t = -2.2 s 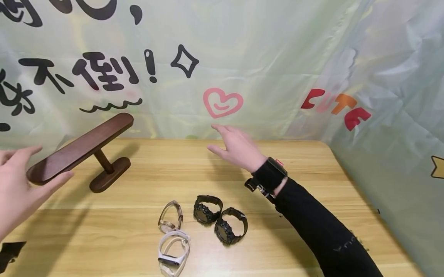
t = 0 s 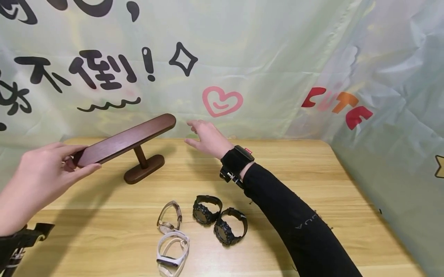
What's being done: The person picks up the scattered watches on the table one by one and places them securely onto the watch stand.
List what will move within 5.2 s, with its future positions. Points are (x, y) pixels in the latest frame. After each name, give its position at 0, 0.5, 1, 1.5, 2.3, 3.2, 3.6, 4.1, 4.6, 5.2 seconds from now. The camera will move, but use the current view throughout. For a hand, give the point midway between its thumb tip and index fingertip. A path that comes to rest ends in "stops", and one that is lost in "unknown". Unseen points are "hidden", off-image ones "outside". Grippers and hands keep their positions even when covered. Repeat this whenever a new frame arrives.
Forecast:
dark wooden T-shaped watch stand: (130, 140) (146, 139) (160, 138) (179, 138) (200, 140) (206, 141) stops
left hand: (98, 158) (113, 153) (125, 149) (145, 144) (166, 139) (173, 140) (173, 140) (172, 140) (175, 148) (196, 177)
right hand: (188, 131) (191, 126) (204, 127) (222, 133) (244, 143) (251, 142) (252, 142) (253, 141) (257, 140) (253, 146)

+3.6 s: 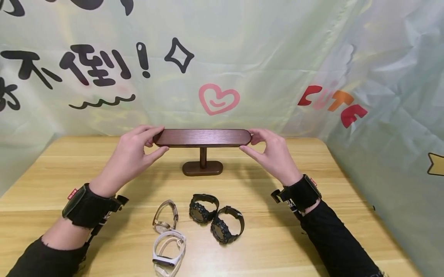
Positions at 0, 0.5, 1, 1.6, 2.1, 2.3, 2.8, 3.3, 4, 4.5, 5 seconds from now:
black sports watch: (203, 209) (203, 209) (203, 209) (203, 209) (203, 209) (203, 209) (203, 208) (200, 202) (199, 201) (197, 191) (198, 184)
left hand: (169, 138) (167, 138) (171, 146) (192, 175) (203, 201) (203, 212) (203, 218) (202, 210) (200, 209) (199, 195) (199, 185)
right hand: (248, 140) (250, 139) (254, 138) (250, 144) (244, 150) (242, 151) (240, 153) (240, 153) (236, 157) (231, 164) (220, 179)

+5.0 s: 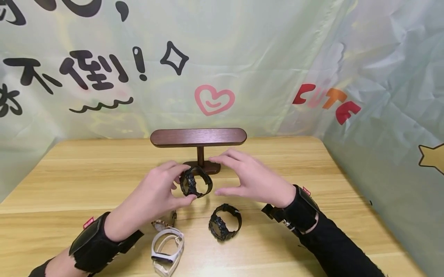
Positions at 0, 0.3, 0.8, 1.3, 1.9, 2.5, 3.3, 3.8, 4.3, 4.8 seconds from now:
black sports watch: (194, 182) (194, 181) (196, 184) (197, 180) (198, 181) (200, 180) (206, 172) (217, 164) (223, 157) (231, 149)
left hand: (195, 183) (196, 183) (198, 184) (198, 183) (201, 183) (204, 183) (203, 178) (194, 167) (170, 147) (159, 139)
right hand: (216, 177) (209, 181) (203, 183) (205, 179) (205, 180) (205, 181) (211, 174) (219, 167) (226, 160) (233, 153)

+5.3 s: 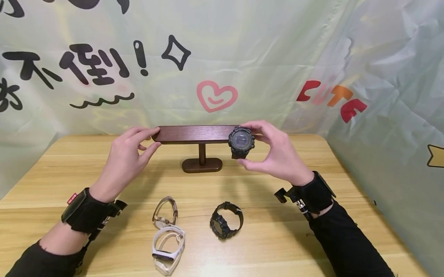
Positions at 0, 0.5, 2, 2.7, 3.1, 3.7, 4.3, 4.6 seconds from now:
black sports watch: (241, 142) (249, 136) (255, 135) (244, 134) (236, 135) (225, 134) (220, 135) (218, 135)
right hand: (244, 146) (252, 140) (258, 137) (247, 137) (239, 138) (229, 137) (224, 138) (222, 138)

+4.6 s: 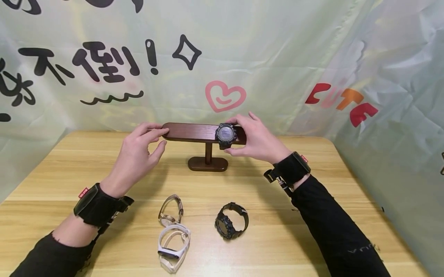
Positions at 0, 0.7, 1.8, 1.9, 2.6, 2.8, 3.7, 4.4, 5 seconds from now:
left hand: (168, 135) (168, 135) (169, 136) (169, 136) (170, 137) (172, 139) (176, 144) (190, 157) (203, 174)
right hand: (229, 138) (223, 137) (222, 136) (222, 135) (230, 140) (232, 145) (234, 176) (235, 213) (233, 225)

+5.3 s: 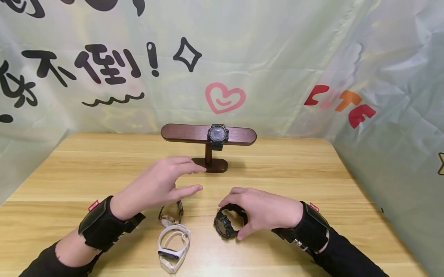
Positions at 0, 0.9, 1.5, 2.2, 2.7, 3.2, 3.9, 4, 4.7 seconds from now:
black sports watch: (228, 222) (223, 216) (219, 190) (217, 177) (214, 179) (214, 179) (214, 178) (214, 177) (208, 174)
left hand: (208, 182) (213, 195) (213, 187) (214, 181) (216, 181) (218, 181) (217, 180) (217, 180) (211, 176)
right hand: (231, 224) (226, 216) (225, 191) (225, 180) (223, 183) (222, 182) (221, 181) (220, 180) (228, 172)

